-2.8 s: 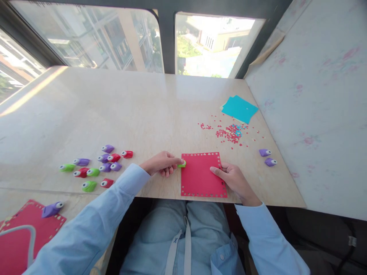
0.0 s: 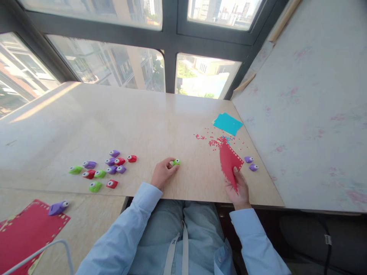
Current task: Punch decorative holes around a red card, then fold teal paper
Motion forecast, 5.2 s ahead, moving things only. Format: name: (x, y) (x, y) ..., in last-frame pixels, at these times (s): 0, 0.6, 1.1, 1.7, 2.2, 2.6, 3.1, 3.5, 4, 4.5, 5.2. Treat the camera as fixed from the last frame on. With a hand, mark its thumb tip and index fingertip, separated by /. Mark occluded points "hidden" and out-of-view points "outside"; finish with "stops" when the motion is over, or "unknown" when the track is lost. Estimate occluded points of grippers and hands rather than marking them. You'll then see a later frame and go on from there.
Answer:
red card with punched border: hidden (187, 194) (204, 176) (200, 178) (200, 166) (195, 162) (195, 162) (195, 162) (195, 162) (196, 168) (195, 176)
green craft punch: (175, 163) (148, 157) (150, 157) (170, 162) (174, 170) (176, 177) (236, 172) (243, 169) (246, 163) stops
left hand: (179, 166)/(177, 163) (147, 154)/(150, 159) (149, 156)/(152, 159) (175, 164)/(170, 161) (178, 173)/(173, 170) (181, 179)/(176, 175) (237, 178)/(236, 173) (243, 171)/(244, 169) (216, 167)/(215, 158) (196, 188)/(186, 170) (192, 196)/(188, 181)

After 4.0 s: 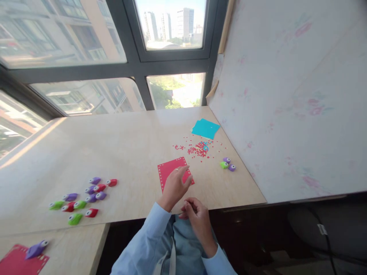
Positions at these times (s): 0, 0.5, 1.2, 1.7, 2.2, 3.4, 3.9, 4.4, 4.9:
red card with punched border: (173, 173) (174, 180) (173, 189) (177, 196) (179, 203) (178, 189) (179, 184) stops
red craft punch: (92, 212) (92, 212) (92, 212) (92, 212) (92, 212) (104, 210) (150, 182) (157, 180) (157, 179)
left hand: (191, 176)/(191, 167) (175, 201)/(165, 184) (171, 211)/(167, 195) (162, 216)/(166, 205) (162, 219)/(165, 212) (103, 210)/(104, 208) (150, 184)/(152, 180) (156, 181)/(157, 178) (157, 180)/(157, 176)
right hand: (186, 200)/(183, 203) (184, 200)/(185, 199) (187, 204)/(195, 194) (195, 210)/(207, 202) (190, 204)/(201, 193) (184, 181)/(187, 179) (184, 177)/(187, 175) (186, 174)/(188, 173) (186, 174)/(188, 173)

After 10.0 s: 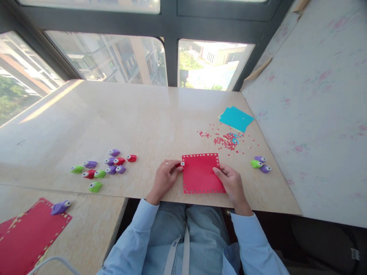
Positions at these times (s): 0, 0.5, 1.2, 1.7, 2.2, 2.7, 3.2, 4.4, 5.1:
left hand: (181, 167)/(182, 164) (180, 167)/(181, 163) (182, 168)/(181, 164) (184, 168)/(183, 165) (182, 168)/(181, 164) (181, 168)/(181, 164) (181, 168)/(178, 162) (185, 165)/(174, 169) (185, 165)/(177, 168)

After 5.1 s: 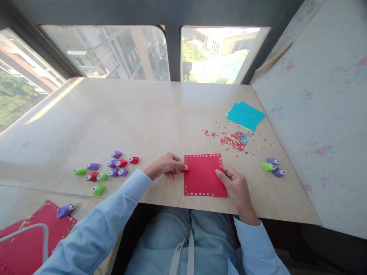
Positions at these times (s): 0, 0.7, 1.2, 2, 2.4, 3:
red card with punched border: (205, 175) (205, 175) (205, 175) (207, 174) (211, 173) (213, 173)
red craft punch: (185, 168) (185, 169) (184, 170) (183, 166) (183, 165) (171, 165)
left hand: (190, 169)/(181, 171) (190, 168)/(183, 170) (190, 169)/(182, 171) (187, 163)/(179, 165) (187, 168)/(184, 164) (169, 163)/(168, 163)
right hand: (217, 170)/(215, 169) (216, 170)/(215, 169) (216, 170)/(216, 168) (220, 170)/(218, 169) (226, 171)/(224, 170) (230, 172)/(227, 172)

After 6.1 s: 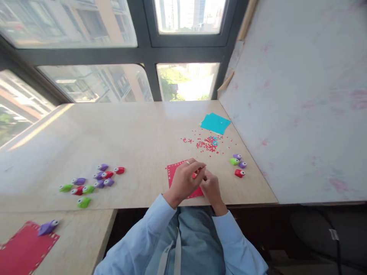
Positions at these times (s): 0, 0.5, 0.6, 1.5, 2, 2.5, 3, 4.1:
red card with punched border: hidden (185, 182) (185, 182) (188, 179) (185, 172) (180, 173) (179, 178) (180, 173)
red craft punch: (120, 170) (120, 170) (120, 170) (148, 166) (158, 173) (158, 173) (155, 170) (159, 173)
left hand: (203, 169)/(206, 169) (112, 186)/(107, 178) (116, 183)/(108, 174) (148, 169)/(150, 165) (156, 176)/(159, 171) (157, 175)/(159, 171) (155, 173)/(155, 166) (157, 175)/(158, 169)

